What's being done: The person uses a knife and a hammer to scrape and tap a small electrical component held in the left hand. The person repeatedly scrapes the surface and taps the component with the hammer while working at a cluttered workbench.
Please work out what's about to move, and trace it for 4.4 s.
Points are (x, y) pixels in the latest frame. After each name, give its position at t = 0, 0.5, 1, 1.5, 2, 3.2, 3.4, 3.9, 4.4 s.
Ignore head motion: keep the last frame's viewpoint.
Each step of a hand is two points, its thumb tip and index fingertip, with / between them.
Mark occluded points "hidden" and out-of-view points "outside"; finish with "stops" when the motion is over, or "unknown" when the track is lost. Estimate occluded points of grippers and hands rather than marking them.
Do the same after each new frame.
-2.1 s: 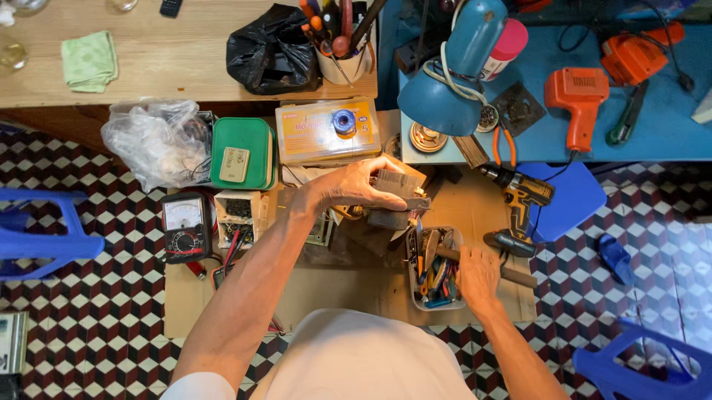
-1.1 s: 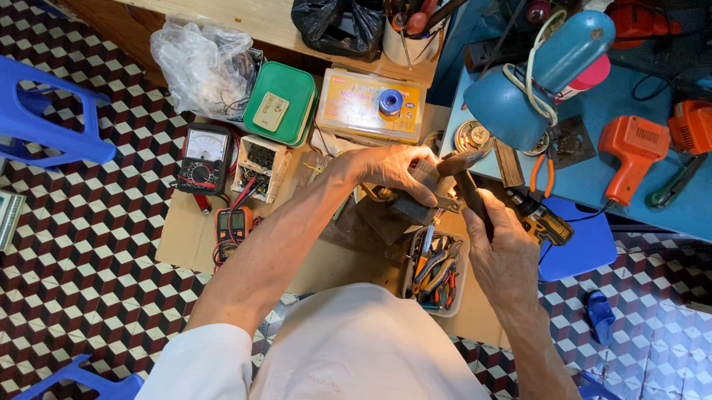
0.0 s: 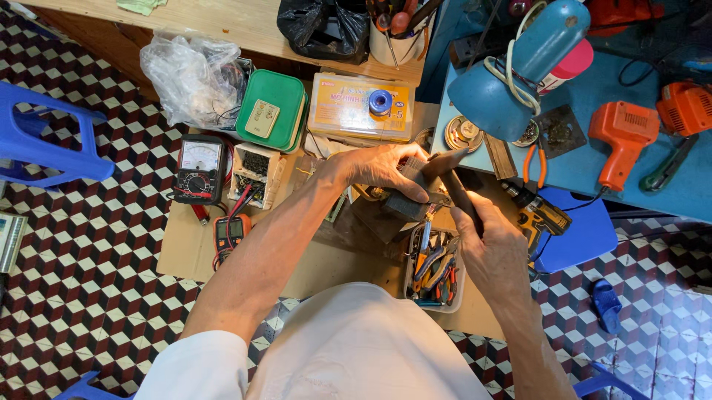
wooden-handled hammer: (463, 203) (459, 250) (445, 249) (440, 246) (436, 247) (440, 288) stops
small laminated transformer: (409, 187) (418, 188) (418, 191) (417, 190) (417, 191) (418, 191) (423, 194) (416, 185) (416, 185)
thin dark metal strip: hidden hidden hidden hidden hidden (426, 194) (429, 200) (428, 197) (461, 172)
left hand: (421, 204)/(427, 170) (418, 206)/(430, 172) (417, 210)/(430, 173) (418, 210)/(430, 173) (418, 209)/(432, 174) (415, 203)/(408, 176) (420, 205)/(414, 186) (421, 214)/(416, 193) (425, 206)/(423, 154)
right hand: (459, 211)/(465, 196) (468, 232)/(453, 230) (454, 229)/(443, 239) (451, 228)/(439, 238) (448, 226)/(437, 236) (474, 260)/(473, 263) (463, 212)/(462, 217) (482, 219)/(465, 209) (477, 180)/(476, 174)

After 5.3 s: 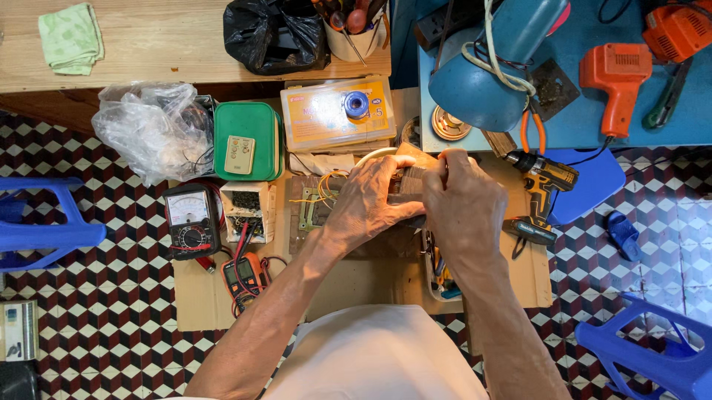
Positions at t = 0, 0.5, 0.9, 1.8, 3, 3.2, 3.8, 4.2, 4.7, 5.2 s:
small laminated transformer: (409, 193) (416, 201) (415, 201) (414, 203) (415, 207) (413, 203) (417, 209) (411, 208) stops
thin dark metal strip: (438, 167) (424, 177) hidden hidden hidden hidden hidden hidden hidden hidden
thin dark metal strip: (413, 218) (413, 218) (413, 218) (413, 214) (454, 222) (447, 216) (470, 181) (444, 179) (441, 178) (464, 177)
left hand: (424, 208)/(410, 161) (431, 214)/(434, 169) (429, 213)/(430, 170) (408, 221)/(400, 198) (423, 233)/(423, 214) (416, 231)/(418, 215) (414, 197)/(414, 178) (411, 194)/(410, 175) (416, 187)/(411, 177) (419, 189)/(411, 180)
right hand: (436, 169)/(442, 169) (449, 160)/(449, 154) (429, 173)/(427, 166) (455, 205)/(450, 206) (465, 224)/(469, 216) (454, 231)/(446, 214) (474, 216)/(472, 192) (454, 211)/(453, 190) (456, 208)/(455, 188) (479, 205)/(476, 186)

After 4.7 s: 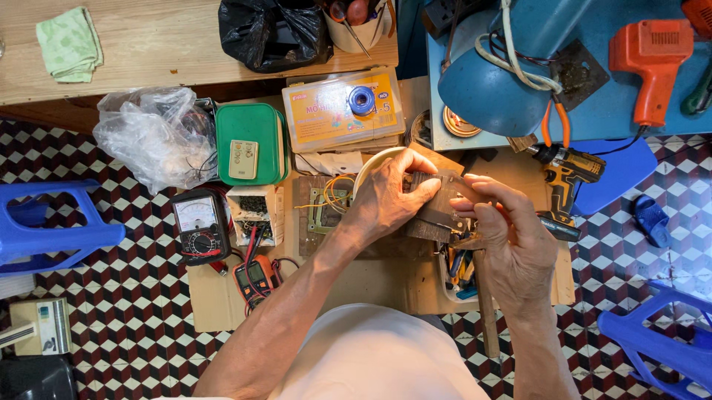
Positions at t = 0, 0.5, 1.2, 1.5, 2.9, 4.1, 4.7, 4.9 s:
thin dark metal strip: (467, 191) (484, 188) (486, 191) (478, 192) (453, 187) (450, 195) (445, 178) hidden
left hand: (436, 183)/(429, 172) (438, 184)/(430, 174) (433, 172)/(436, 172) (433, 181)/(436, 173) (435, 188)/(432, 170) (436, 190)/(433, 168) (437, 191)/(434, 155) (438, 196)/(445, 159)
right hand: (480, 210)/(478, 187) (506, 207)/(502, 185) (512, 208)/(505, 187) (494, 206)/(487, 185) (467, 215)/(463, 196) (458, 210)/(464, 197) (448, 180)/(458, 185) (444, 158)/(456, 169)

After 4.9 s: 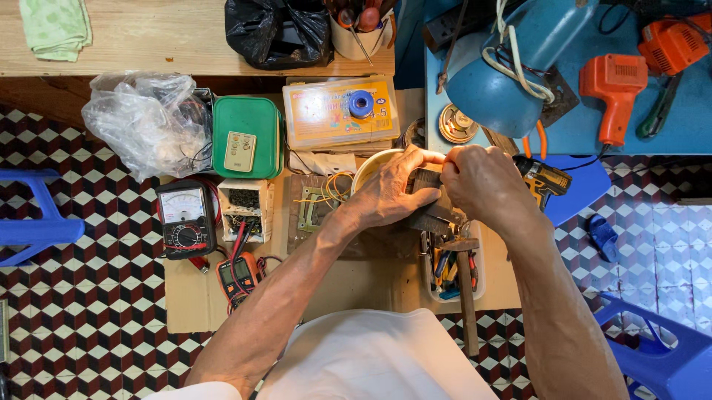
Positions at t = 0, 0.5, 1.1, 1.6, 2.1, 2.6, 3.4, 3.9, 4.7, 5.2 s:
small laminated transformer: (425, 200) (425, 204) (435, 202) (442, 205) (439, 203) (430, 201) (429, 197) (428, 198) (426, 205) (423, 214)
thin dark metal strip: (432, 211) (432, 211) (432, 211) (440, 214) (470, 224) (472, 195) (455, 188) (449, 179) hidden hidden
left hand: (435, 196)/(443, 163) (433, 204)/(442, 173) (435, 199)/(432, 159) (438, 223)/(431, 191) (443, 226)/(434, 211) (437, 202)/(428, 164) (436, 199)/(426, 162) (437, 199)/(425, 162) (437, 218)/(443, 173) (431, 219)/(430, 187)
right hand: (443, 161)/(451, 173) (450, 175)/(448, 163) (487, 192)/(469, 192) (467, 220)/(463, 221) (469, 223)/(461, 215) (476, 199)/(477, 189) (461, 201)/(464, 189) (463, 184)/(465, 179) (449, 178)/(451, 162) (439, 187)/(436, 173)

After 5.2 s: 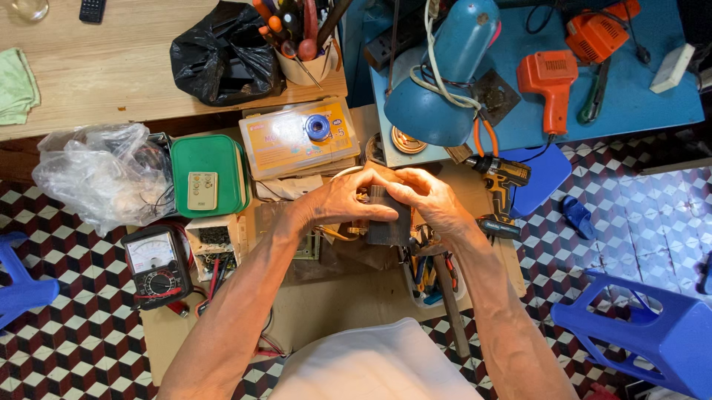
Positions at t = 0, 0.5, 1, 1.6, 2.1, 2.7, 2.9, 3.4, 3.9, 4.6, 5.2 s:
thin dark metal strip: hidden hidden (466, 137) (470, 133) (458, 215) (434, 207) (442, 198) (437, 198) (427, 199) (425, 199) (405, 201)
left hand: (393, 218)/(390, 188) (397, 212)/(389, 187) (401, 212)/(395, 188) (399, 210)/(394, 185) (402, 206)/(395, 180) (393, 201)/(389, 180) (394, 198)/(393, 180) stops
right hand: (395, 186)/(394, 173) (459, 161)/(453, 157) (464, 143)/(470, 137) (484, 134)/(482, 137) (480, 206)/(476, 204) (427, 206)/(428, 207) (431, 198)/(439, 191) (429, 194)/(428, 188) (422, 195)/(422, 187) (420, 196)/(420, 189) (400, 193)/(401, 195)

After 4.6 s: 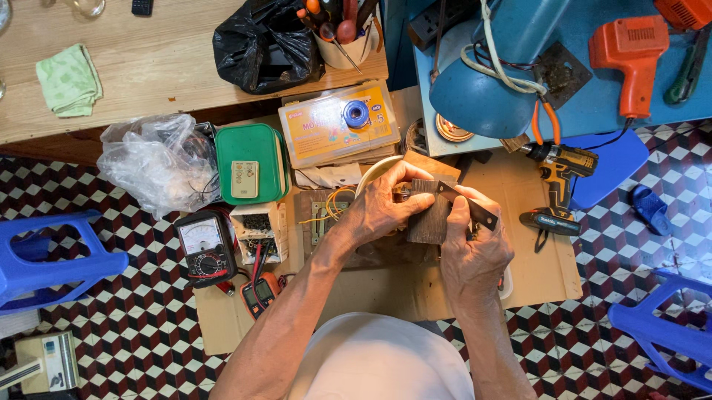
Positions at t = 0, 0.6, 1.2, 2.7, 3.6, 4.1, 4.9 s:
thin dark metal strip: (467, 206) (444, 206) (436, 179) hidden hidden hidden hidden
thin dark metal strip: hidden hidden hidden hidden (501, 198) (430, 214) (464, 222)
thin dark metal strip: hidden hidden hidden hidden (494, 195) (416, 233) hidden
left hand: (428, 200)/(426, 180) (427, 196)/(426, 178) (430, 199)/(440, 176) (431, 217)/(431, 186) (425, 215)/(423, 179) (400, 215)/(401, 211) (426, 228)/(419, 181)
right hand: (462, 201)/(462, 193) (438, 198)/(440, 200) (457, 177)/(452, 164) (511, 135)/(512, 131) (518, 218)/(512, 208) (451, 233)/(443, 233) (469, 217)/(470, 213)

